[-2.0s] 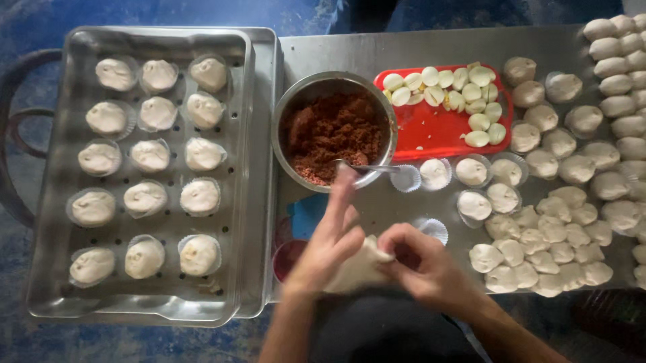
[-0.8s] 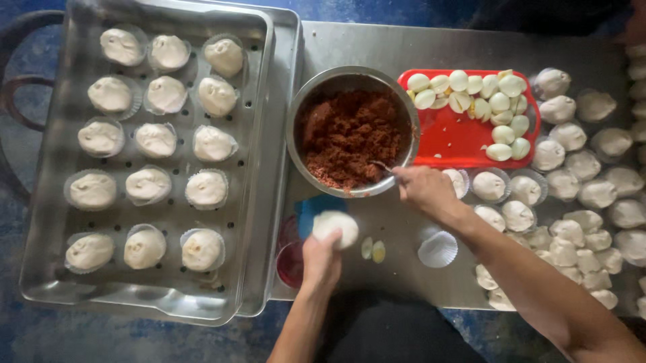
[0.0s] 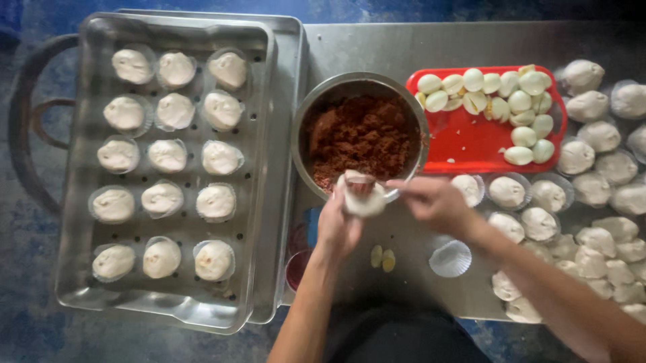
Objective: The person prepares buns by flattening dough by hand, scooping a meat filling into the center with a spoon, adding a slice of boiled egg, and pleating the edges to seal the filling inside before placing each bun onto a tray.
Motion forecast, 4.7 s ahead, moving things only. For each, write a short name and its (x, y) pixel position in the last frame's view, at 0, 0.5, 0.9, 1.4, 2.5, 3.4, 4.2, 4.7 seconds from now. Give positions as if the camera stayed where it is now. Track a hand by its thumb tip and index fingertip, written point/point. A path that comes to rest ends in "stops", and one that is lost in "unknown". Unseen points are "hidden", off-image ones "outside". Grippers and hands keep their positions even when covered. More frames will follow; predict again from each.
white dough bun: (361, 196) (330, 215) (342, 219) (339, 193) (371, 259) (396, 270) (394, 253) (417, 269)
metal spoon: (378, 184) (396, 186) (372, 195) (388, 194) (406, 177) (406, 177) (406, 177) hidden
boiled egg slice: (389, 260) (389, 260) (389, 260) (389, 260) (396, 256) (396, 272) (397, 259) (416, 278)
scoop of meat filling: (359, 185) (330, 214) (340, 215) (337, 193) hidden (395, 263) (400, 247) (415, 266)
left hand: (336, 187)/(352, 177) (318, 203)/(328, 197) (336, 214)/(337, 204) (323, 187)/(331, 179) (374, 255)/(372, 247) (402, 272)/(404, 252) (402, 268)/(395, 235) (418, 286)/(419, 250)
right hand: (405, 201)/(391, 186) (418, 206)/(408, 191) (391, 201)/(380, 196) (409, 219)/(399, 199) (393, 258)/(396, 249) (426, 284)/(419, 266) (420, 279)/(421, 263) (447, 287)/(450, 267)

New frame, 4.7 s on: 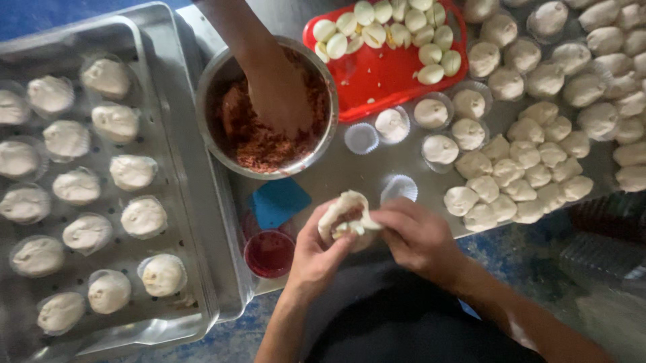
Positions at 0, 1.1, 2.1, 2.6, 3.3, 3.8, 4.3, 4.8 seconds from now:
white dough bun: (348, 219) (350, 227) (299, 268) outside outside outside outside outside
left hand: (353, 235)/(348, 200) (357, 246)/(341, 189) (267, 285)/(276, 244) outside/(212, 349) outside outside outside (366, 329)/(371, 305)
right hand: (379, 226)/(377, 206) (362, 240)/(353, 223) (322, 269)/(317, 252) outside/(221, 362) outside outside outside outside/(397, 337)

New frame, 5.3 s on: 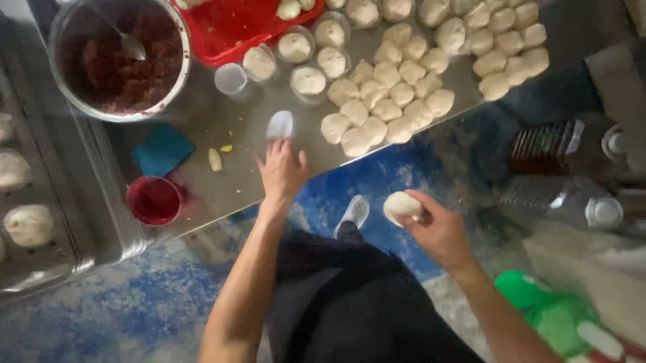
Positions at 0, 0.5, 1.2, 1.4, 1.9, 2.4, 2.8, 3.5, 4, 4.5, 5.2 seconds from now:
white dough bun: (402, 208) (358, 178) (301, 157) (374, 109) (476, 17) hidden hidden hidden hidden hidden hidden
white paper liner: (280, 127) (307, 161) (297, 165) (372, 115) (476, 20) hidden hidden hidden hidden hidden hidden
thin dye stick: hidden hidden hidden hidden hidden hidden hidden hidden (15, 166) (77, 198) outside
left hand: (310, 159)/(301, 148) (277, 170)/(299, 167) (265, 130)/(294, 125) (271, 127)/(288, 122) (278, 149)/(277, 150) (266, 180)/(266, 178) (235, 205)/(248, 198) outside outside outside outside
right hand: (402, 227)/(408, 202) (359, 191)/(359, 165) (303, 169)/(302, 147) (377, 120)/(394, 98) (470, 52)/(469, 40) (423, 56)/(422, 50) (327, 114)/(325, 105) (148, 179)/(157, 179) (7, 153)/(6, 140) (77, 197)/(82, 190) outside

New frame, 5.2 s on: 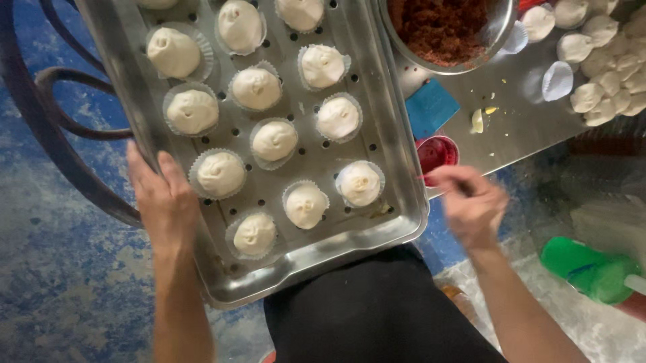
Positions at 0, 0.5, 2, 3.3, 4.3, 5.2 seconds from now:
thin dye stick: (422, 176) (354, 135) hidden hidden (453, 169) (318, 189)
left hand: (162, 157)/(127, 141) (161, 146)/(129, 140) (164, 119)/(153, 117) (138, 131)/(126, 133) (169, 114)/(157, 120) (162, 114)/(141, 118)
right hand: (441, 174)/(438, 172) (368, 133)/(366, 131) (439, 174)/(440, 170) (239, 5)/outside (451, 169)/(453, 165) (332, 194)/(327, 190)

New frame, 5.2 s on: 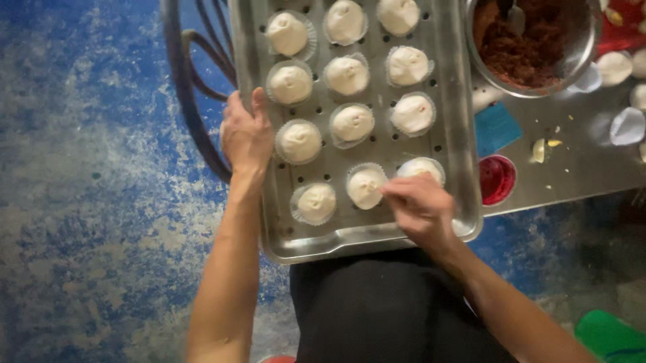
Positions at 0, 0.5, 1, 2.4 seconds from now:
thin dye stick: (378, 188) hidden hidden outside
left hand: (261, 91)/(237, 92) (251, 86)/(234, 88) stops
right hand: (390, 196)/(387, 190) (303, 181)/(296, 178) (280, 71)/(274, 67) outside

